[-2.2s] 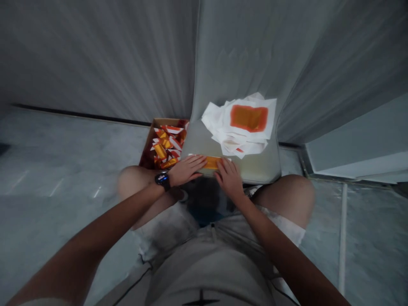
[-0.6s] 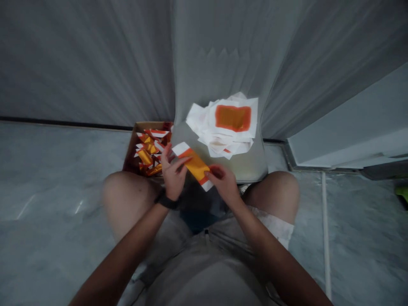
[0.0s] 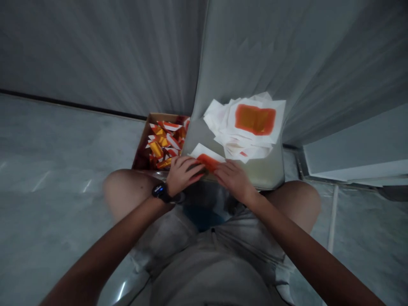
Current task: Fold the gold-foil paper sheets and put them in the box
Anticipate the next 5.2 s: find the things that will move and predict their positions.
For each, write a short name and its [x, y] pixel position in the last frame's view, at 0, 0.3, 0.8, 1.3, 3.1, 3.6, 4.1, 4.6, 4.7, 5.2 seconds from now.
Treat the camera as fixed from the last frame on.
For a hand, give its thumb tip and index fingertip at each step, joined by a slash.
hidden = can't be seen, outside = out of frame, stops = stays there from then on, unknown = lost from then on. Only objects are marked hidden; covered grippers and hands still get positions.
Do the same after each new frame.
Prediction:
gold-foil paper sheet: [207, 161] [213, 167] [213, 166] [209, 165] [214, 162] [209, 165] [200, 165] [194, 164] [194, 165] [200, 165]
left hand: [199, 174]/[203, 167] [202, 175]/[204, 172] [200, 178]/[210, 171] [212, 178]/[209, 163] [206, 159]/[208, 153] [209, 157]/[204, 148] [196, 156]/[196, 149] [190, 159]/[180, 140] [189, 159]/[179, 138] [197, 170]/[199, 155]
right hand: [216, 174]/[212, 176] [219, 180]/[217, 180] [225, 171]/[224, 164] [220, 162]/[219, 161] [224, 138]/[216, 156] [218, 140]/[205, 156] [202, 149]/[194, 160] [191, 168]/[191, 163] [191, 170]/[191, 164] [210, 152]/[211, 146]

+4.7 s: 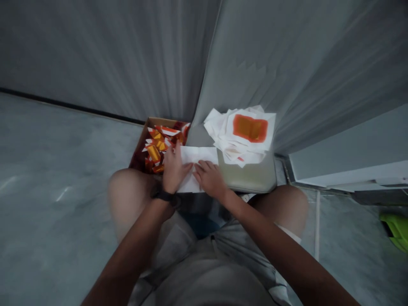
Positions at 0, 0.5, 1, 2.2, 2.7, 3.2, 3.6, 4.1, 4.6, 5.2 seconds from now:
gold-foil paper sheet: [196, 167] [202, 169] [211, 167] [206, 171] [206, 171] [207, 171] [209, 173] [213, 172] [221, 180] [235, 188]
left hand: [191, 162]/[183, 142] [199, 173]/[200, 159] [213, 169]/[215, 156] [206, 157]/[210, 144] [208, 154]/[212, 151] [210, 147]/[212, 145] [209, 151]/[209, 153] [211, 157]/[212, 161] [216, 167]/[216, 167] [226, 172]/[224, 170]
right hand: [194, 172]/[193, 166] [211, 156]/[212, 151] [225, 154]/[222, 149] [211, 153]/[207, 148] [212, 153]/[208, 152] [216, 154]/[212, 155] [216, 155]/[209, 153] [215, 157]/[206, 157] [219, 164]/[217, 169] [230, 174]/[226, 175]

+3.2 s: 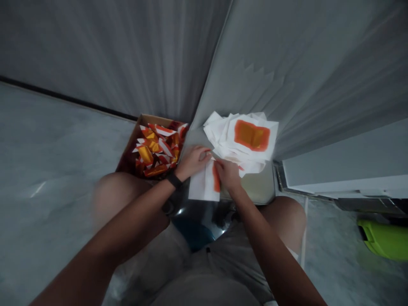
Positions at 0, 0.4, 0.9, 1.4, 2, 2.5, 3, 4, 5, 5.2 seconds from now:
gold-foil paper sheet: [205, 180] [208, 183] [214, 185] [223, 195] [239, 206] [245, 201] [244, 198] [244, 204] [206, 162] [203, 161]
left hand: [211, 155]/[212, 153] [210, 159]/[209, 161] [212, 169]/[213, 172] [219, 181]/[218, 179] [231, 190]/[226, 184] [232, 196]/[230, 184] [230, 199]/[228, 185] [236, 195]/[227, 193] [191, 166]/[189, 170] [187, 166]/[185, 171]
right hand: [217, 162]/[211, 163] [216, 164]/[209, 161] [217, 169]/[207, 167] [222, 177]/[219, 181] [234, 190]/[229, 190] [242, 190]/[232, 187] [243, 193]/[230, 185] [235, 187]/[232, 190] [204, 187]/[199, 182] [199, 190]/[194, 181]

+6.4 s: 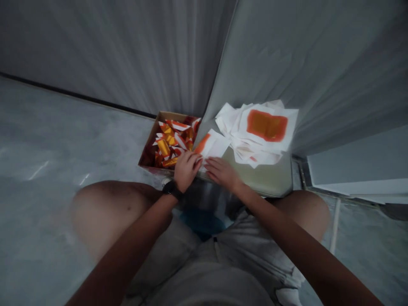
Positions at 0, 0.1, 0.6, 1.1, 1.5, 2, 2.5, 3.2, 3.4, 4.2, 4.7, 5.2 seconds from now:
gold-foil paper sheet: [210, 150] [210, 150] [209, 149] [209, 148] [212, 148] [213, 155] [211, 158] [209, 158] [208, 158] [214, 160] [214, 158] [211, 157]
left hand: [201, 160]/[202, 155] [202, 161]/[203, 160] [203, 168]/[204, 164] [205, 180]/[207, 166] [206, 180]/[207, 164] [205, 159]/[206, 152] [208, 145]/[207, 145] [202, 141]/[194, 139] [202, 142]/[195, 140] [207, 146]/[210, 144] [206, 147]/[210, 145] [201, 139]/[201, 140]
right hand: [208, 172]/[202, 167] [208, 175]/[204, 170] [207, 161]/[208, 162] [207, 160]/[208, 156] [217, 173]/[217, 161] [224, 149]/[224, 149] [218, 141]/[215, 139] [212, 149]/[209, 144] [209, 152]/[209, 145] [211, 146]/[210, 146] [213, 140]/[210, 139] [209, 137]/[209, 137]

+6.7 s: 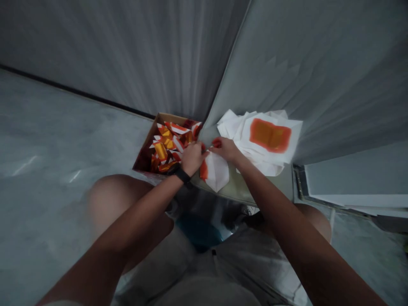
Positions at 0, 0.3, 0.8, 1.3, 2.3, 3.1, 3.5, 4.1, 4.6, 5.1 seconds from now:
gold-foil paper sheet: [214, 171] [213, 173] [219, 176] [238, 182] [252, 181] [238, 172] [223, 169] [220, 169] [219, 168] [222, 178]
left hand: [207, 152]/[205, 149] [209, 154]/[207, 152] [221, 157]/[218, 157] [243, 157]/[236, 163] [249, 154]/[245, 157] [225, 151]/[221, 156] [203, 155]/[201, 156] [208, 158]/[208, 154] [203, 169]/[211, 163] [203, 178]/[211, 171]
right hand: [210, 148]/[211, 144] [209, 151]/[211, 151] [224, 146]/[224, 156] [244, 160]/[242, 158] [255, 160]/[250, 162] [251, 157]/[244, 161] [245, 183]/[243, 178] [235, 185]/[229, 177] [230, 183]/[229, 177] [241, 191]/[234, 183]

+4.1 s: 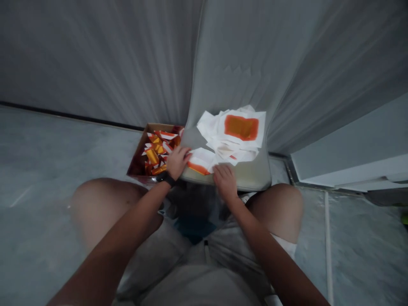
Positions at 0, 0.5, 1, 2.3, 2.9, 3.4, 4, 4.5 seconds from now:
gold-foil paper sheet: [201, 162] [200, 161] [203, 169] [208, 164] [206, 164] [201, 126] [172, 104] [175, 109]
left hand: [190, 153]/[190, 150] [185, 164]/[192, 157] [186, 171]/[193, 164] [198, 175]/[203, 161] [201, 162]/[201, 161] [191, 137]/[193, 140] [171, 127]/[177, 131] [176, 126]/[181, 129]
right hand: [216, 174]/[210, 168] [211, 173]/[210, 168] [220, 178]/[214, 172] [214, 176]/[213, 166] [215, 162]/[216, 165] [188, 198]/[181, 198] [182, 190]/[180, 180] [191, 178]/[185, 171]

